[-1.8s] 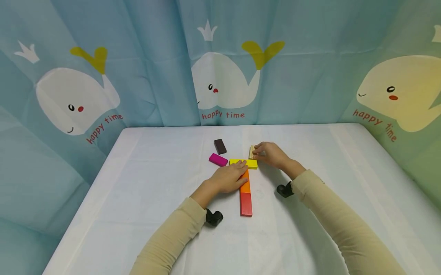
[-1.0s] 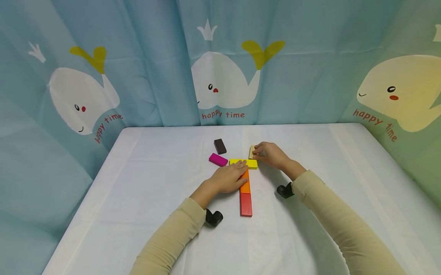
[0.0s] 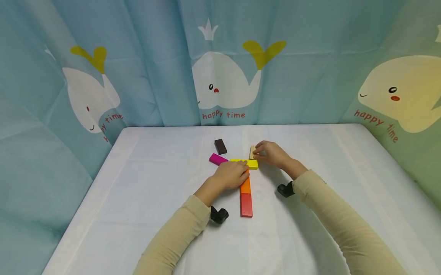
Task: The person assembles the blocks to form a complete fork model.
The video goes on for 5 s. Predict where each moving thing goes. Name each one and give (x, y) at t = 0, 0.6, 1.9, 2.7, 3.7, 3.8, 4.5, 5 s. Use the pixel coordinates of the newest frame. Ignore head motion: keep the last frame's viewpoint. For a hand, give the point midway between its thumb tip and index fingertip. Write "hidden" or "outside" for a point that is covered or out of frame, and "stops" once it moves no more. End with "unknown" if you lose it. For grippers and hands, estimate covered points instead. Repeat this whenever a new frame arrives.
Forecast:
dark brown block: (220, 147) (220, 147) (220, 147) (222, 147) (223, 146) (224, 147) (227, 147) (232, 148)
left hand: (258, 170) (256, 166) (240, 155) (231, 147) (230, 147) (231, 148) (234, 148) (240, 148)
right hand: (263, 156) (262, 156) (254, 166) (251, 174) (251, 178) stops

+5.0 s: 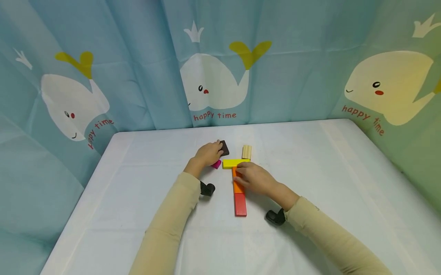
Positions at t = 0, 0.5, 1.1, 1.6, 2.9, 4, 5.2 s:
dark brown block: (224, 148) hidden hidden hidden hidden hidden (235, 152)

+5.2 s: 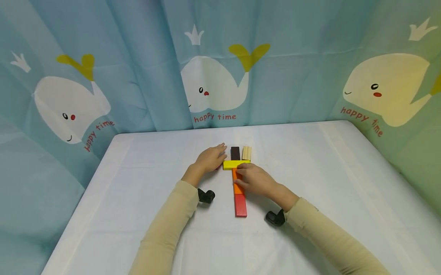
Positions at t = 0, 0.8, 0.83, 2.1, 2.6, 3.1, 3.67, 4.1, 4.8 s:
left hand: (236, 151) (225, 157) stops

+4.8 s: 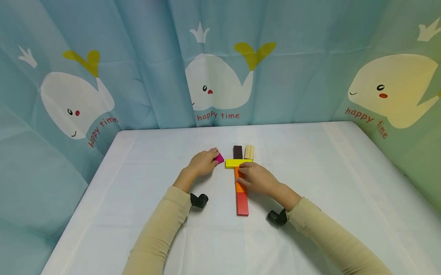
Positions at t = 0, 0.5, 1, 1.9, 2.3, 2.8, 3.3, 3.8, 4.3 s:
magenta block: (219, 157) (220, 156) (221, 156) (223, 155) (223, 154) (224, 153) stops

